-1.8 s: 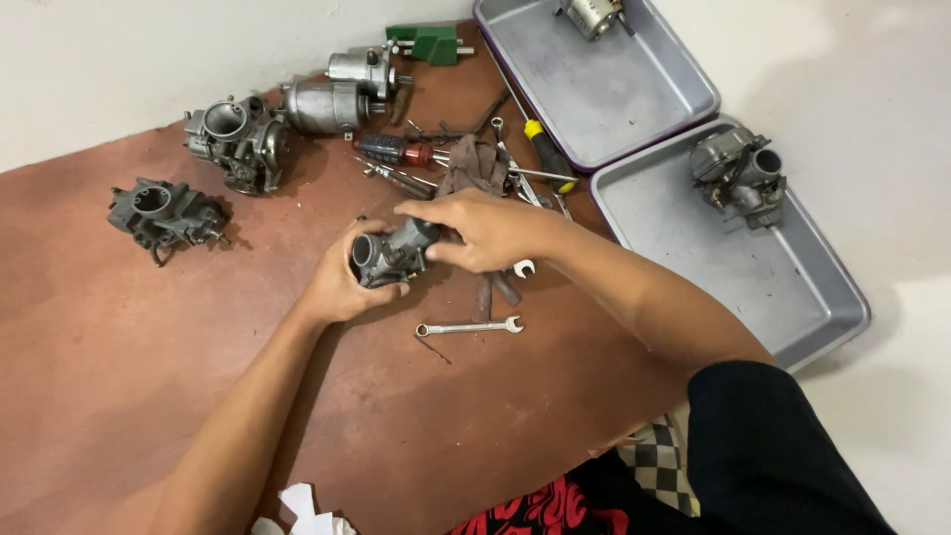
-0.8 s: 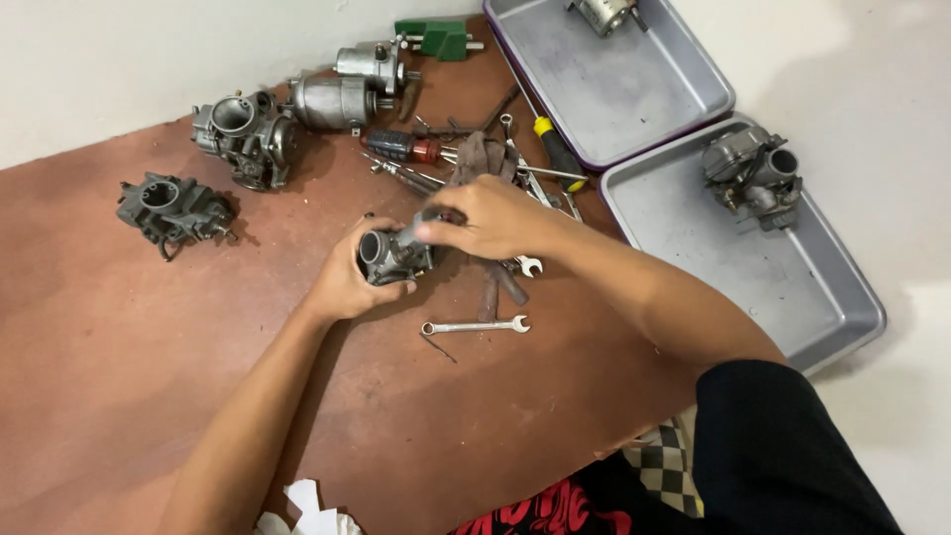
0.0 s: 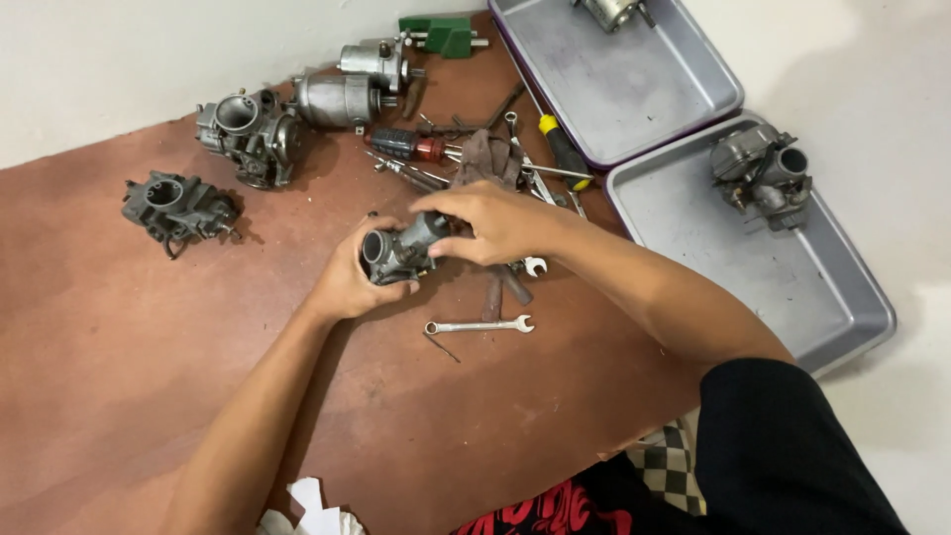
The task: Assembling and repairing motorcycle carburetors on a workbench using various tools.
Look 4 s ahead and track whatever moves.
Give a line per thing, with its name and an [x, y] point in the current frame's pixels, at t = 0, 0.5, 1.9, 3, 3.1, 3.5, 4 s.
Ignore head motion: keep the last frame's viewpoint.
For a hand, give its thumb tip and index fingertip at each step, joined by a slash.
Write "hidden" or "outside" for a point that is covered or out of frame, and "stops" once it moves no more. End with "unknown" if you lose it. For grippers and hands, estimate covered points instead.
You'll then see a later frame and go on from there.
silver carburetor with round cap: [400, 251] [401, 251] [391, 223] [422, 128] [424, 129] [426, 132] [435, 131]
left hand: [411, 291]/[403, 231] [415, 289]/[404, 230] [293, 225]/[358, 201] [277, 216]/[369, 197] [278, 216]/[368, 199] [282, 216]/[368, 200] [286, 214]/[367, 197]
right hand: [430, 248]/[417, 214] [431, 253]/[421, 210] [412, 161]/[417, 182] [460, 147]/[437, 175] [465, 145]/[446, 177] [463, 142]/[452, 180] [454, 160]/[434, 187]

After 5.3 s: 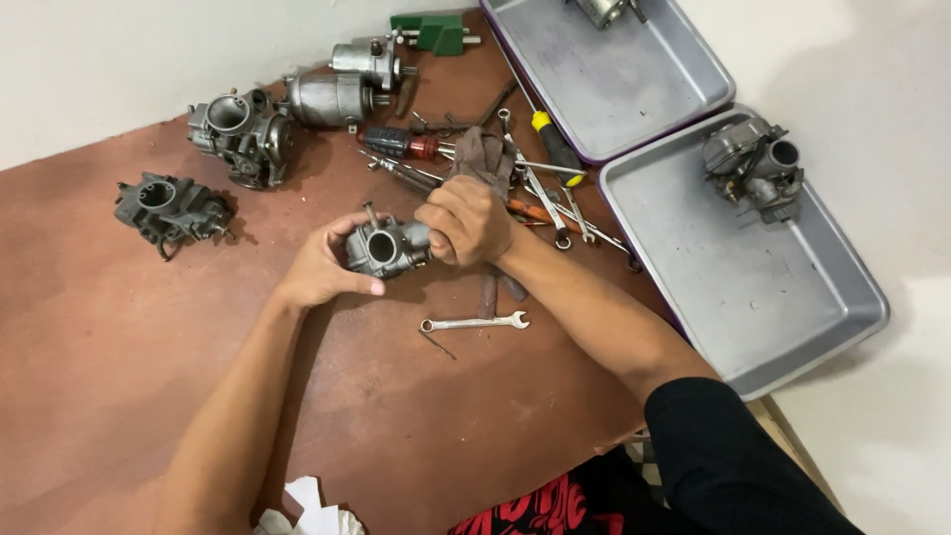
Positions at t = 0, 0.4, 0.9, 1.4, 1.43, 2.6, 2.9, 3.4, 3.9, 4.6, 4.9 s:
silver carburetor with round cap: [389, 247] [389, 245] [387, 246] [389, 242] [389, 242] [403, 250] [489, 213] [675, 161] [665, 185] stops
left hand: [381, 302]/[380, 221] [387, 301]/[380, 225] [389, 296]/[383, 233] [392, 293]/[386, 235] [392, 293]/[387, 235] [371, 266]/[385, 213] [340, 232]/[371, 194] [349, 231]/[375, 203] [350, 234]/[375, 205] [362, 236]/[380, 205] [366, 235]/[383, 205]
right hand: [438, 240]/[422, 214] [436, 224]/[420, 207] [422, 211]/[421, 212] [410, 193]/[423, 202] [410, 192]/[424, 202] [443, 273]/[453, 239] [523, 247]/[541, 215] [667, 201]/[701, 191] [663, 219]/[700, 211] [664, 219]/[689, 220] [667, 228]/[693, 228]

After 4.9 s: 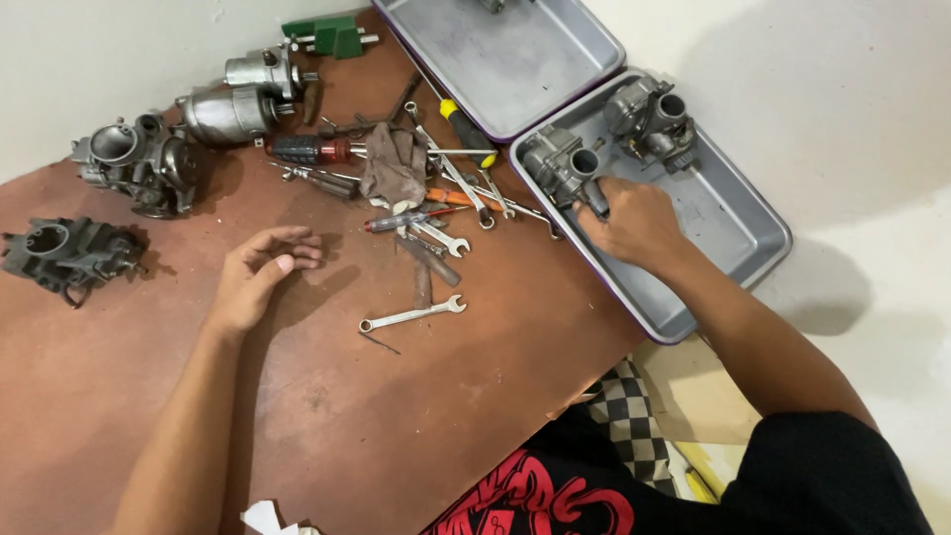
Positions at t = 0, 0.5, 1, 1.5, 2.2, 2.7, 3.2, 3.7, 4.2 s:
dark grey carburetor: [73, 254] [73, 254] [73, 254] [73, 254] [67, 242] [142, 261] [215, 270] stops
left hand: [288, 260]/[304, 228] [299, 264]/[309, 231] [319, 264]/[315, 241] [320, 270]/[317, 263] [347, 290]/[323, 299] [338, 318]/[310, 322] [332, 308]/[317, 290] [316, 258]/[302, 245] [308, 256]/[297, 249]
right hand: [582, 210]/[606, 207] [603, 190]/[643, 165] [419, 227]/[426, 204] [334, 230]/[337, 217] [143, 281]/[174, 277] [226, 275]/[248, 273] [332, 269]/[354, 258] [423, 202]/[430, 198] [417, 208]/[425, 202]

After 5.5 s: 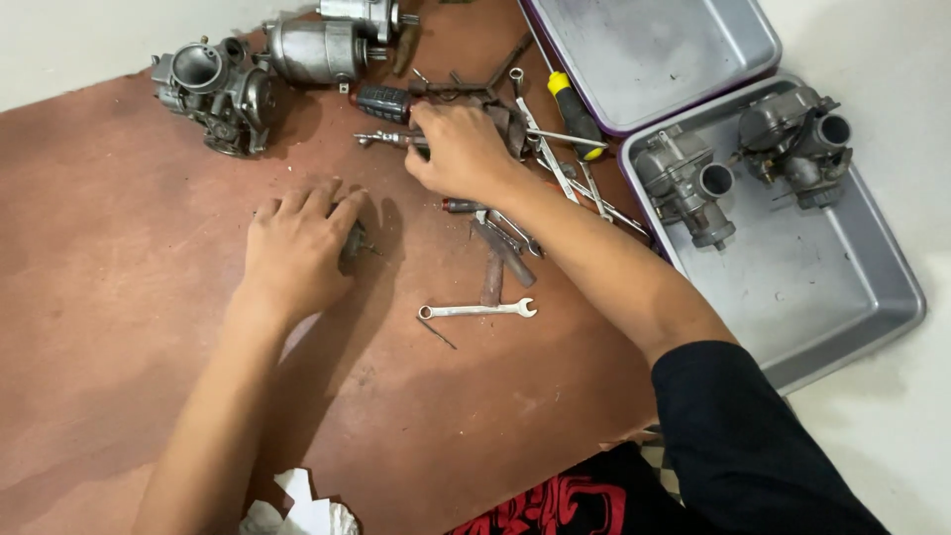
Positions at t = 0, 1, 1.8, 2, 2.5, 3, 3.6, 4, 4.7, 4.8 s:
dark grey carburetor: [330, 241] [330, 239] [316, 232] [316, 230] [323, 222] [314, 224] [331, 243] [337, 249] stops
brown-handled screwdriver: [407, 141] [364, 200] [333, 198] [339, 209] [361, 247] [375, 260] [378, 264] [380, 270] [403, 231] [405, 228]
left hand: [349, 280]/[360, 191] [336, 288]/[314, 144] [311, 279]/[295, 137] [319, 277]/[302, 137] [324, 243]/[329, 164] [337, 258]/[313, 186] [340, 289]/[307, 225] [335, 299]/[311, 224] [326, 297]/[319, 218] [323, 296]/[319, 219]
right hand: [413, 148]/[424, 132] [359, 254]/[379, 232] [350, 251]/[345, 218] [360, 244]/[355, 215] [368, 231]/[360, 212] [364, 219]/[376, 222] [365, 221]/[373, 222] [364, 228]/[377, 232] [393, 223]/[406, 212] [391, 221]/[406, 209]

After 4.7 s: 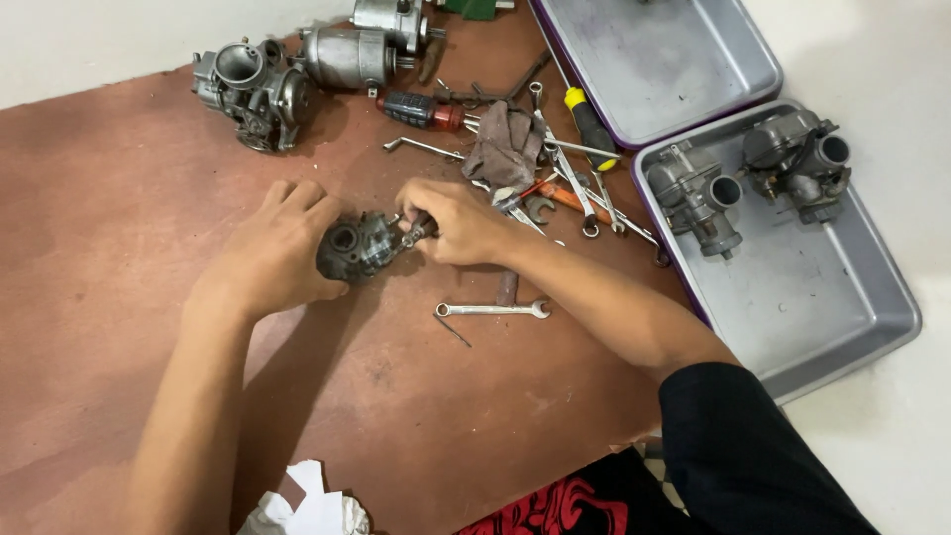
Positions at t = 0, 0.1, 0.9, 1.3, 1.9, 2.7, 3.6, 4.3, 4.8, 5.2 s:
dark grey carburetor: [355, 247] [355, 247] [338, 264] [334, 262] [318, 269] [320, 276] [315, 280] [299, 257] stops
brown-handled screwdriver: [413, 236] [415, 233] [398, 263] [385, 241] [407, 255] [397, 273] [394, 280] [376, 258] [368, 250] [370, 251]
left hand: [336, 297]/[333, 221] [333, 296]/[333, 222] [330, 304]/[333, 238] [327, 300]/[344, 227] [303, 310]/[322, 250] [298, 316]/[317, 253] [293, 321]/[318, 262] [311, 305]/[313, 239] stops
right hand: [403, 229]/[416, 218] [401, 226]/[416, 215] [393, 259]/[400, 248] [395, 244]/[403, 234] [413, 264]/[408, 265] [400, 266]/[400, 286] [398, 293]/[376, 283] [378, 258]/[380, 282] [365, 250]/[376, 270] [366, 253]/[372, 274]

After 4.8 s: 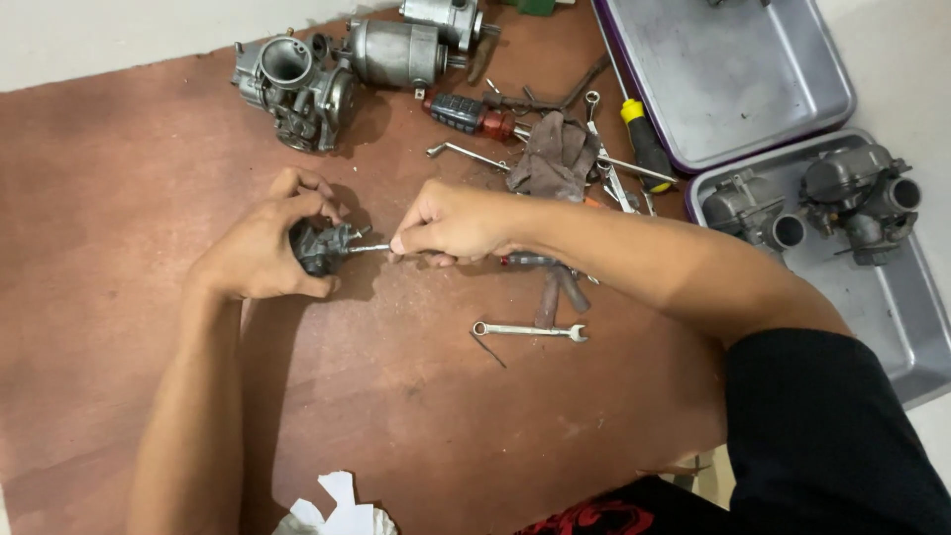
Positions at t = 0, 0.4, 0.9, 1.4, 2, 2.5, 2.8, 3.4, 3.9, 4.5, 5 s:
dark grey carburetor: [319, 245] [321, 245] [325, 246] [325, 245] [322, 266] [317, 269] [330, 262] [392, 237] [433, 210] [431, 216] [421, 223]
brown-handled screwdriver: [398, 247] [399, 247] [398, 248] [397, 248] [404, 261] [405, 267] [416, 250] [480, 229] [534, 179] [453, 152] [451, 111]
left hand: [328, 292]/[336, 226] [328, 294]/[335, 228] [326, 292]/[331, 229] [342, 297]/[344, 206] [344, 245]/[353, 241] [342, 247]/[349, 243] [355, 242]/[357, 234] [405, 220]/[393, 209] [424, 170]/[432, 168] [413, 187]/[421, 174] [395, 195]/[423, 185]
right hand: [395, 247]/[405, 269] [396, 250]/[401, 272] [396, 261]/[378, 214] [409, 244]/[404, 236] [429, 263]/[395, 253] [422, 277]/[442, 280] [440, 250]/[460, 260] [498, 237]/[499, 234] [544, 209]/[544, 167] [465, 161]/[454, 129] [454, 103]/outside

